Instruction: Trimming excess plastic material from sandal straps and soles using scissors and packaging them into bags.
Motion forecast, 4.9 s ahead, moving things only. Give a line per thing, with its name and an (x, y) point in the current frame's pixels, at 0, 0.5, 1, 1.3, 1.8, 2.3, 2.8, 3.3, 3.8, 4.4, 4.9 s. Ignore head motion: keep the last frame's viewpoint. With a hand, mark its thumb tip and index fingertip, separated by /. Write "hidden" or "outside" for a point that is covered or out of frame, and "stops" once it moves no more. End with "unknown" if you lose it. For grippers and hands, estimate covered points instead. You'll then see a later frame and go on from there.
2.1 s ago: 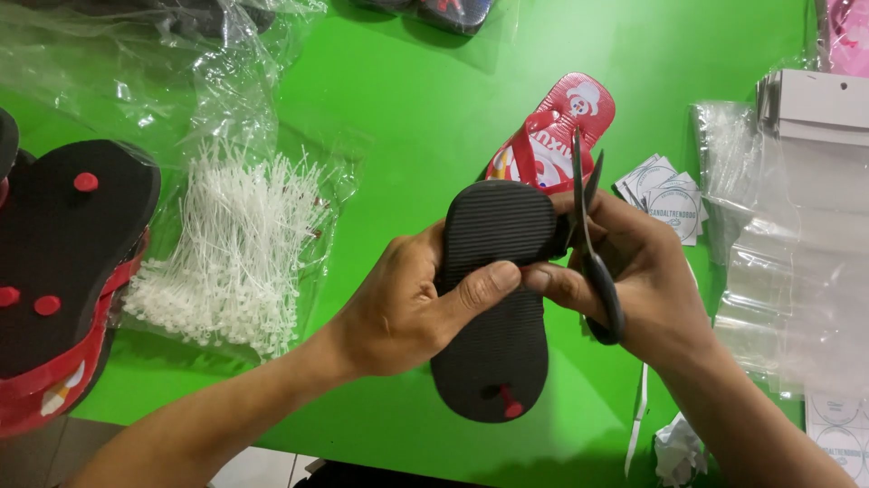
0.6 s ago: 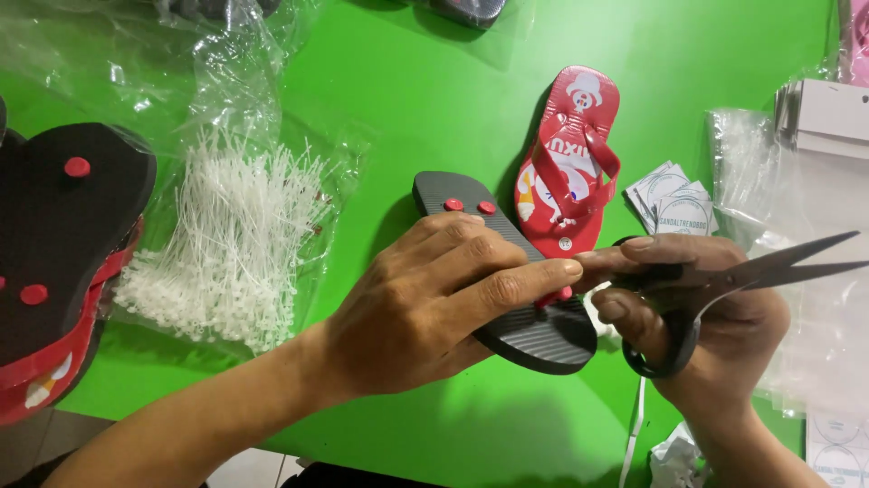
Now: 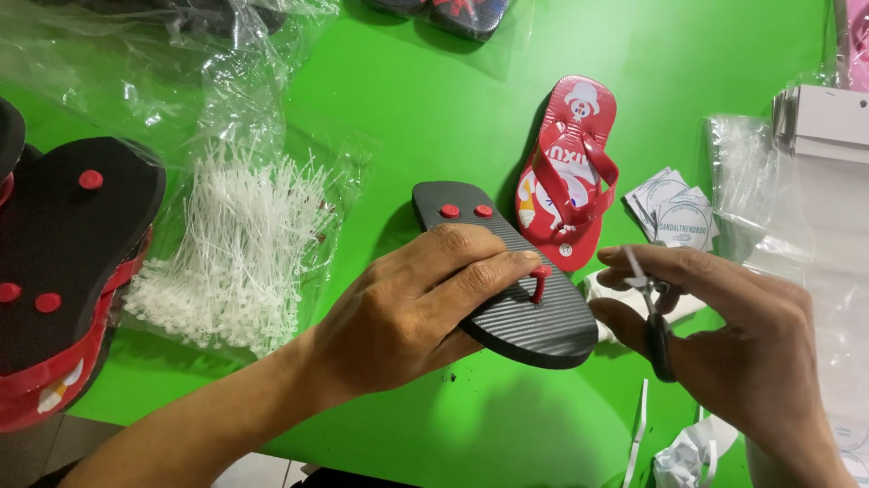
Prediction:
small red flip-flop with black sole: (505, 271) (506, 271) (490, 262) (488, 261) (487, 261) (484, 259) (484, 259) (485, 260) (485, 260) (511, 240) (513, 277)
black-handled scissors: (652, 312) (628, 300) (627, 300) (622, 303) (621, 306) (621, 304) (620, 304) (621, 307) (630, 302) (637, 326) (601, 355)
left hand: (515, 307)/(530, 257) (522, 314)/(537, 259) (512, 297)/(539, 262) (510, 297)/(537, 261) (510, 298)/(540, 262) (513, 298)/(539, 256) (514, 298)/(539, 259) (510, 296)/(542, 256) (514, 297)/(542, 256) (512, 301)/(552, 289) (540, 313)/(517, 328)
right hand: (596, 327)/(614, 258) (645, 305)/(620, 258) (672, 286)/(633, 256) (674, 284)/(629, 269) (659, 290)/(632, 276) (639, 289)/(630, 276) (658, 292)/(632, 277) (613, 303)/(630, 284) (636, 295)/(634, 289) (569, 344)/(601, 283) (567, 338)/(572, 320)

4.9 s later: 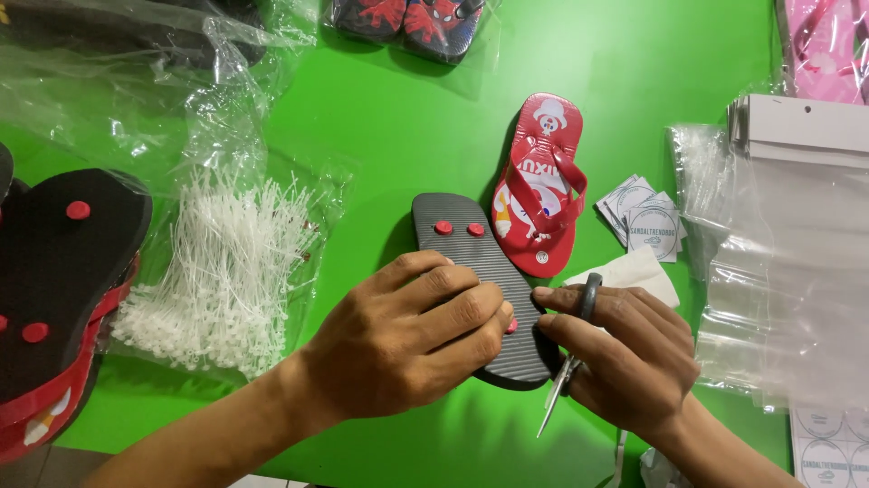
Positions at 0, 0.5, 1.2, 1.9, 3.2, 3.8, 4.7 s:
small red flip-flop with black sole: (486, 282) (390, 201) (448, 253) (425, 235) (445, 225) (457, 242) (482, 207)
black-handled scissors: (573, 352) (634, 288) (616, 303) (566, 331) (564, 333) (549, 380) (617, 299)
left hand: (510, 314)/(490, 330) (332, 179)/(318, 189) (376, 213)/(386, 208) (480, 417)/(492, 409) (499, 415)/(515, 313) (523, 365)/(483, 228) (472, 282)/(432, 210)
right hand: (540, 338)/(544, 320) (573, 290)/(596, 251) (561, 330)/(564, 285) (539, 336)/(559, 313) (550, 324)/(568, 318) (501, 376)/(524, 339) (577, 317)/(578, 341)

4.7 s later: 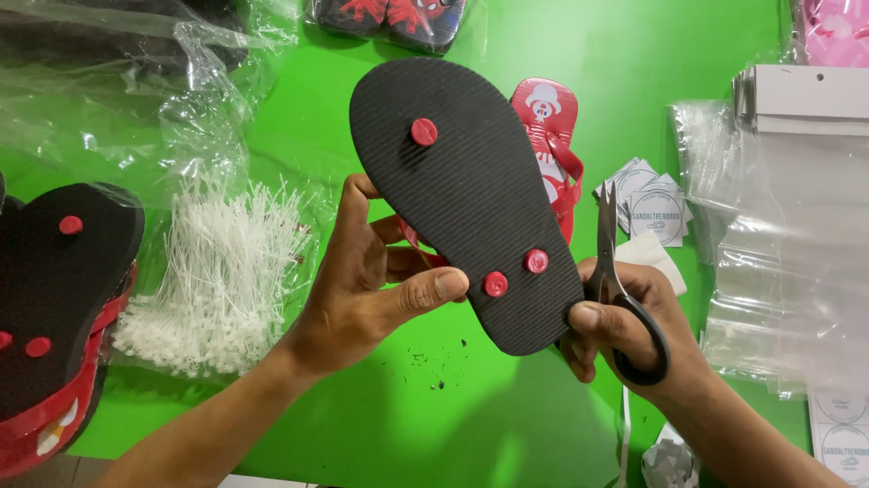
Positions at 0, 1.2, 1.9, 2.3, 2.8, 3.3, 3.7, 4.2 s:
small red flip-flop with black sole: (468, 203) (471, 231) (469, 262) (521, 317) (440, 185) (429, 191) (438, 215) (446, 221)
black-handled scissors: (614, 291) (610, 299) (606, 309) (707, 281) (631, 326) (569, 296) (580, 296) (587, 304)
left hand: (459, 282)/(416, 209) (412, 252)/(410, 183) (375, 267)/(351, 114) (465, 302)/(459, 250) (406, 232)/(409, 173) (418, 251)/(388, 190) (441, 260)/(408, 166) (444, 266)/(405, 167)
right hand: (571, 313)/(576, 336) (577, 324)/(580, 350) (587, 350)/(580, 374) (652, 292)/(645, 279) (575, 358)/(592, 261) (549, 337)/(566, 275) (560, 325)/(578, 280) (572, 308)/(582, 293)

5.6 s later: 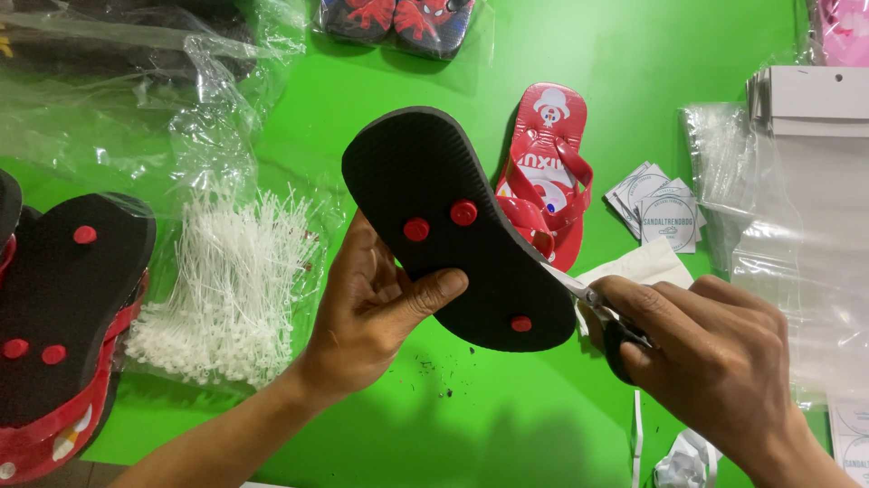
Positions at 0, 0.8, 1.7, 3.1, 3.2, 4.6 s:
small red flip-flop with black sole: (459, 233) (471, 241) (478, 248) (483, 254) (484, 254) (496, 265)
left hand: (460, 278)/(424, 177) (471, 283)/(437, 183) (475, 286)/(447, 192) (482, 295)/(455, 204) (482, 295)/(454, 205) (491, 301)/(469, 209)
right hand: (608, 303)/(599, 298) (609, 303)/(598, 297) (598, 310)/(594, 300) (623, 306)/(603, 297) (626, 306)/(603, 298) (629, 314)/(595, 292)

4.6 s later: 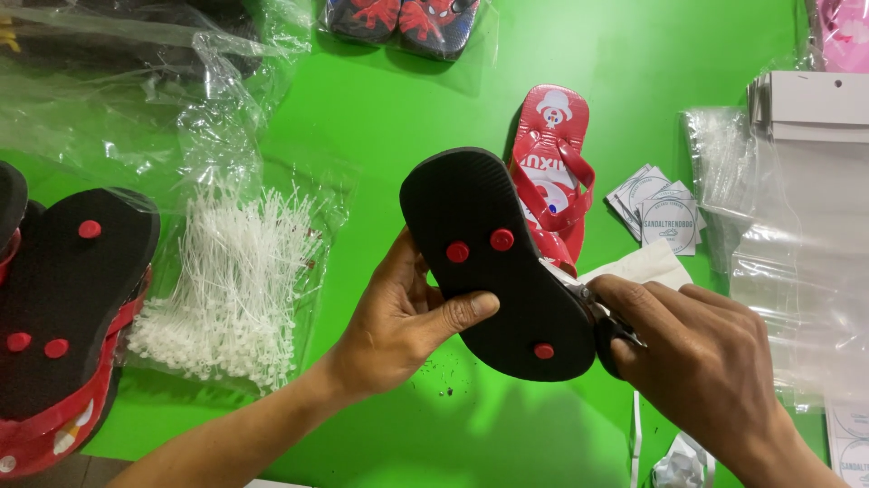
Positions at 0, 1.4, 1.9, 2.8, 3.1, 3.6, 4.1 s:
small red flip-flop with black sole: (497, 266) (503, 275) (508, 280) (484, 257) (492, 265) stops
left hand: (492, 301)/(471, 210) (496, 308)/(481, 217) (498, 310)/(487, 226) (479, 287)/(461, 207) (485, 296)/(469, 214) stops
right hand: (629, 315)/(595, 294) (638, 317)/(599, 296) (637, 318)/(600, 300) (602, 323)/(590, 289) (630, 324)/(593, 297) (637, 320)/(597, 303) (636, 334)/(599, 302)

